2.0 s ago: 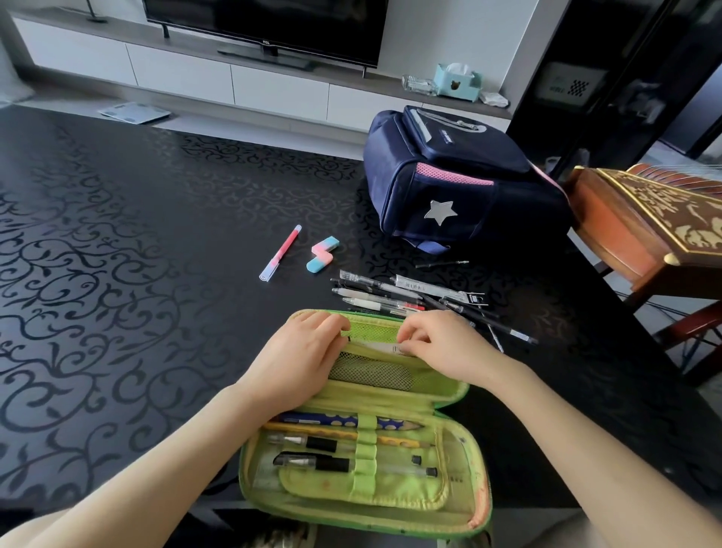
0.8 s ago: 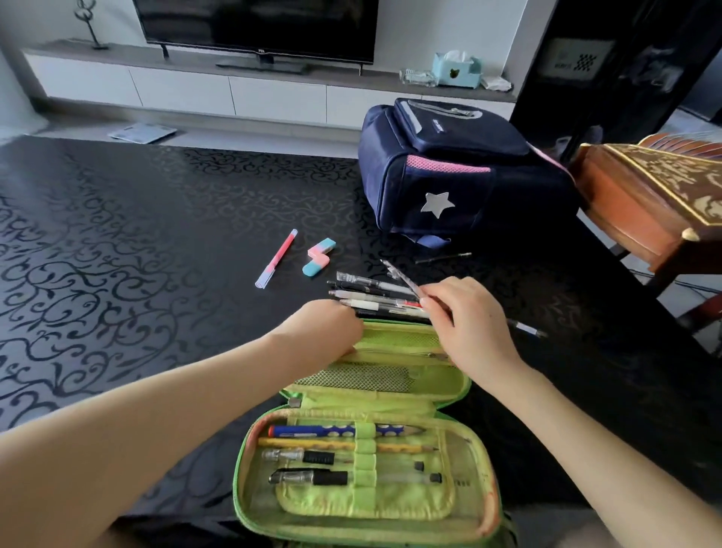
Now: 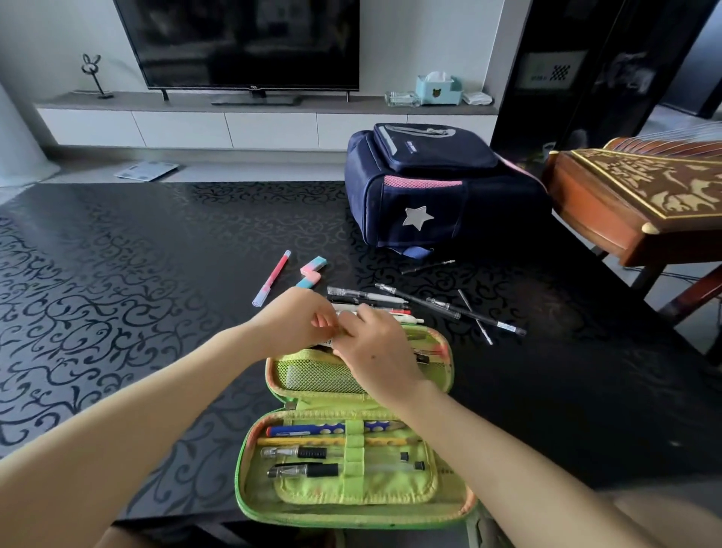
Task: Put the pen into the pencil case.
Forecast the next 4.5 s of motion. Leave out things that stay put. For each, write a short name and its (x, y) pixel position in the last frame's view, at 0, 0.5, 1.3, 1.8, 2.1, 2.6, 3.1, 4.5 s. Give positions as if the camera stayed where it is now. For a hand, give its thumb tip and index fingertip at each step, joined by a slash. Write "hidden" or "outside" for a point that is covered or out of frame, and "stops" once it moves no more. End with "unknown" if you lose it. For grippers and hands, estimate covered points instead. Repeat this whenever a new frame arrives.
thin pen refill: (475, 316) (475, 316) (475, 316) (475, 316) (481, 305) (484, 365) (492, 351) hidden
black pen with white label: (477, 316) (477, 316) (477, 316) (477, 316) (459, 309) (481, 328) (512, 341) (512, 341)
left hand: (338, 327)/(337, 331) (336, 328)/(336, 328) (334, 330)/(336, 329) (335, 341)/(333, 339) (360, 345)/(353, 328) (372, 340)/(364, 329) (358, 335)/(364, 329) (322, 325)/(321, 329)
right hand: (343, 348)/(345, 354) (314, 375)/(313, 389) (434, 375)/(419, 371) (456, 315)/(469, 320) (479, 324)/(496, 325) (516, 353)/(525, 367) (481, 331)/(496, 343) (359, 354)/(361, 359)

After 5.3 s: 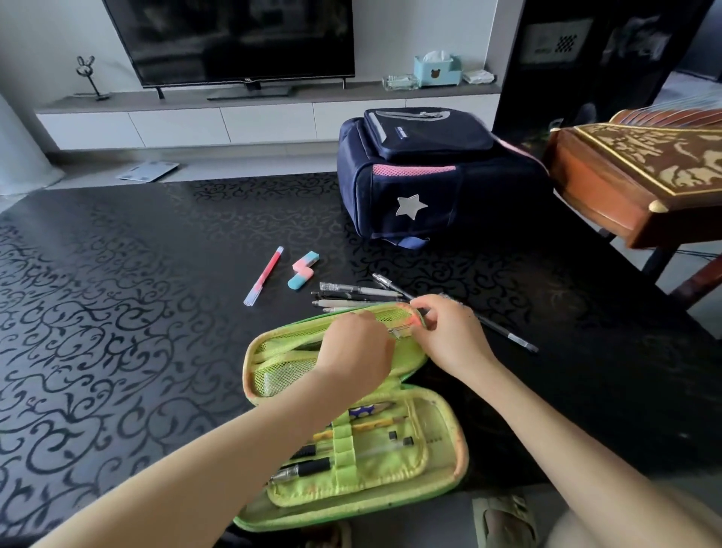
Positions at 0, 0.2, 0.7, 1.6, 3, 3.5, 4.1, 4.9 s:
red pen with pale cap: (264, 276) (264, 276) (264, 276) (264, 276) (264, 276) (264, 276) (264, 276) (242, 272)
black pen with white label: (505, 332) (505, 332) (505, 332) (505, 332) (237, 508) (355, 484) stops
left hand: (389, 330)/(376, 343) (386, 334)/(381, 344) (384, 344)/(376, 349) (321, 338)/(318, 351) (196, 510)/(210, 491) (313, 493)/(324, 469) (241, 313)/(237, 318) (236, 296)/(235, 298)
right hand: (412, 317)/(408, 297) (417, 315)/(413, 298) (422, 320)/(418, 300) (436, 333)/(432, 322) (414, 440)/(411, 441) (415, 437)/(408, 437) (419, 306)/(435, 308) (358, 310)/(358, 299)

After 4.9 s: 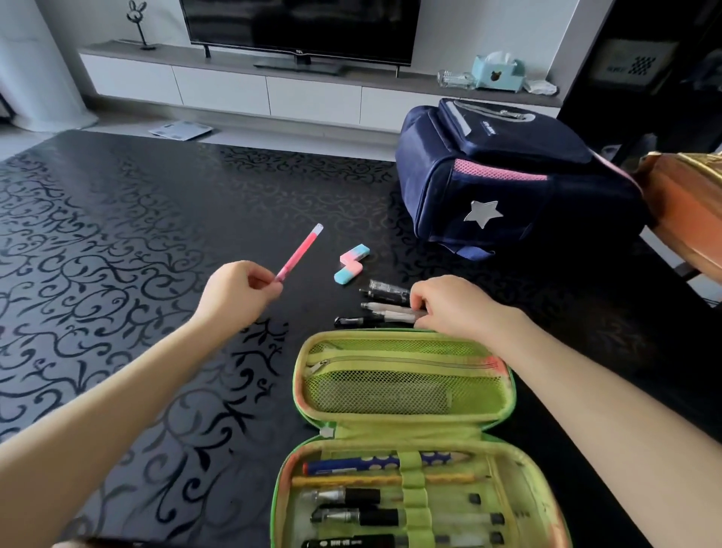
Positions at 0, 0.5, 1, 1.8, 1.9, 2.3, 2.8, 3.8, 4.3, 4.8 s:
red pen with pale cap: (296, 258) (298, 285) outside outside stops
bunch of white, clear and black pens: (404, 313) (400, 302) (509, 336) outside (379, 542) (399, 490) (398, 486) (365, 516) (382, 519) (382, 519)
bunch of gray and black pens: (388, 293) (388, 293) (388, 293) (388, 293) (388, 293) (388, 293) (388, 293) (388, 293) (388, 293) (422, 291)
left hand: (281, 282)/(278, 284) (267, 326)/(271, 321) outside/(395, 547) (307, 530)/(323, 487) (326, 517)/(340, 479) (363, 501)/(353, 474) (317, 503)/(318, 467) (307, 451)/(307, 458) (311, 345)/(312, 356) (374, 324)/(361, 344)
right hand: (412, 321)/(413, 308) (424, 299)/(424, 302) (517, 333)/(530, 365) (421, 512)/outside (427, 499)/outside (453, 474)/(473, 493) (435, 480)/(455, 520) (389, 547)/(387, 521) (451, 334)/(458, 322) (437, 320)/(464, 308)

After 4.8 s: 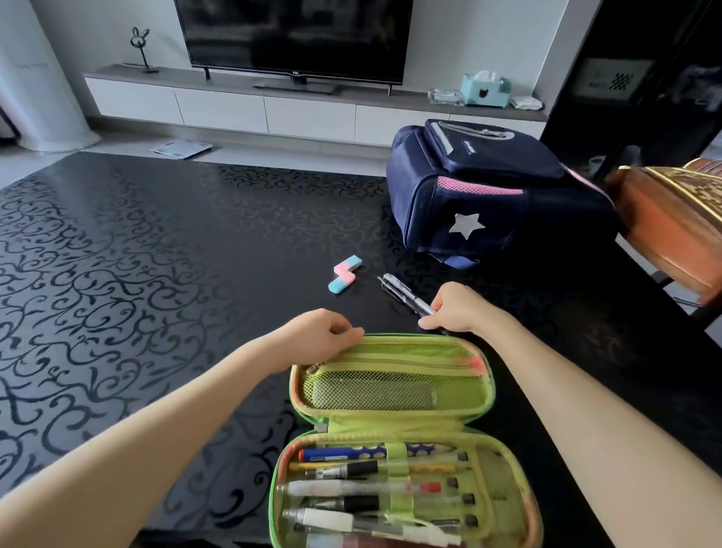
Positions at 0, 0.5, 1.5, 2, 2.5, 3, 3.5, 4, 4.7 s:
green pencil case: (400, 441) (398, 434) (405, 474) (406, 453) (399, 428) (404, 433) (398, 441) (398, 441) (387, 427)
pink and blue eraser: (347, 264) (347, 264) (347, 264) (347, 264) (347, 264) (347, 264) (347, 267) (440, 310) (481, 447)
pink and blue eraser: (342, 281) (342, 281) (342, 281) (342, 281) (342, 281) (342, 281) (340, 281) (339, 277) (481, 440)
bunch of gray and black pens: (411, 298) (458, 296) (370, 452) stops
slim black pen: hidden hidden (423, 372) (420, 320) (391, 508) (374, 503) stops
left hand: (365, 329)/(353, 348) (350, 335)/(360, 334) (348, 456)/(371, 441) (344, 406)/(358, 383) (324, 362)/(342, 339) (312, 339)/(322, 324) (336, 283)/(324, 274) (345, 268)/(324, 293) (471, 457)/(477, 431)
right hand: (425, 325)/(449, 313) (474, 328)/(486, 320) (472, 368)/(467, 377) (449, 335)/(459, 338) (430, 516)/(436, 499) (403, 295)/(394, 283) (372, 268)/(352, 261) (433, 308)/(447, 330) (516, 466)/(516, 480)

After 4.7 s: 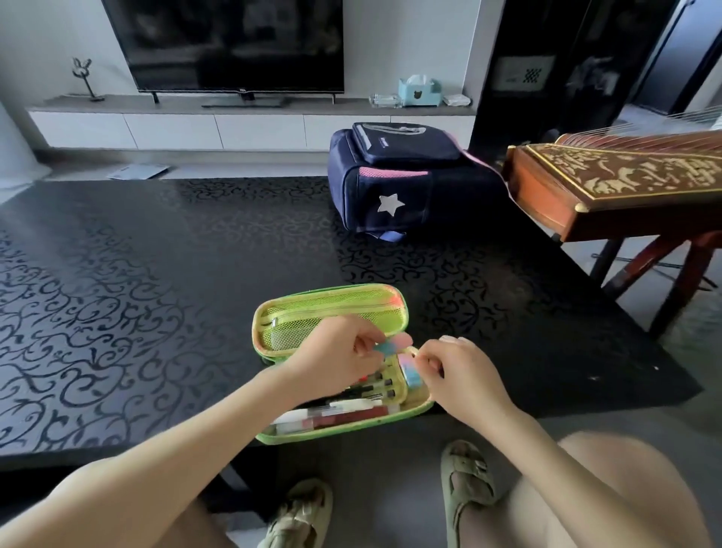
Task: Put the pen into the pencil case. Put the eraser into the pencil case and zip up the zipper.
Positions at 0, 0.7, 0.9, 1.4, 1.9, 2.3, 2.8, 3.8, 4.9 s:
green pencil case: (338, 364) (341, 366) (341, 366) (340, 337) (341, 355) (340, 359) (339, 360) (331, 365) (338, 367)
pink and blue eraser: (393, 343) (407, 382) (407, 382) (407, 382) hidden hidden hidden hidden hidden
left hand: (380, 349)/(386, 335) (377, 346)/(415, 348) (307, 286)/(306, 270) (278, 273)/(283, 278) (267, 389)/(282, 361) (268, 407)/(282, 381) (249, 337)/(273, 320) (230, 367)/(218, 382) (275, 422)/(325, 321)
right hand: (416, 356)/(418, 366) (448, 334)/(442, 339) (416, 301)/(418, 295) (390, 271)/(384, 268) (432, 379)/(414, 354) (419, 409)/(411, 369) (317, 396)/(323, 344) (325, 402)/(324, 348) (282, 429)/(295, 448)

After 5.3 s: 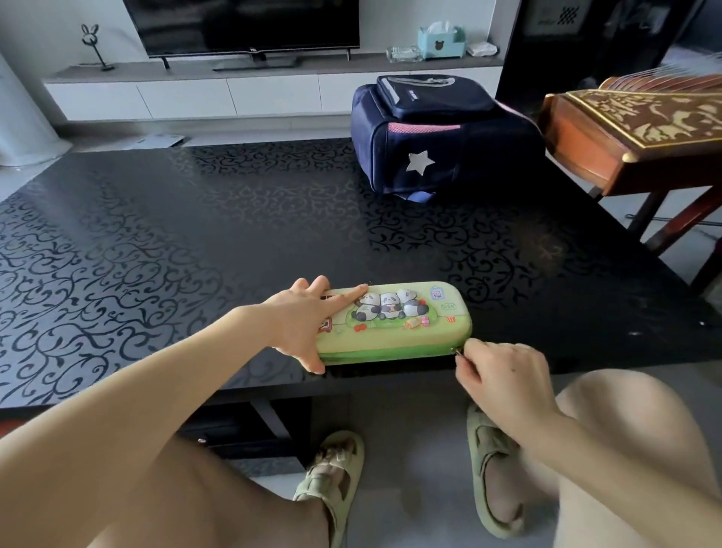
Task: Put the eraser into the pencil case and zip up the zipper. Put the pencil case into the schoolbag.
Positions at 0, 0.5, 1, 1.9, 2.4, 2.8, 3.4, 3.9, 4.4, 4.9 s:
green pencil case: (389, 322) (397, 331) (469, 296) (572, 239) (572, 236) stops
navy and pink schoolbag: (444, 138) (444, 138) (444, 138) (447, 128) (353, 186) (356, 176) (361, 218) (387, 231) (384, 239) (390, 241)
left hand: (326, 370)/(369, 279) (325, 362)/(378, 287) (362, 283)/(381, 225) (435, 153)/(444, 131) (278, 155)/(263, 134) (319, 202)/(301, 168) (296, 258)/(286, 210) (321, 282)/(318, 269) (338, 218)/(312, 246) (304, 224)/(305, 248)
right hand: (464, 375)/(479, 380) (425, 279)/(414, 275) (449, 323)/(458, 262) (535, 250)/(564, 210) (533, 248)/(574, 216) (452, 191)/(453, 167) (452, 166)/(453, 177) (329, 232)/(323, 232) (389, 223)/(397, 216) (383, 249)/(397, 227)

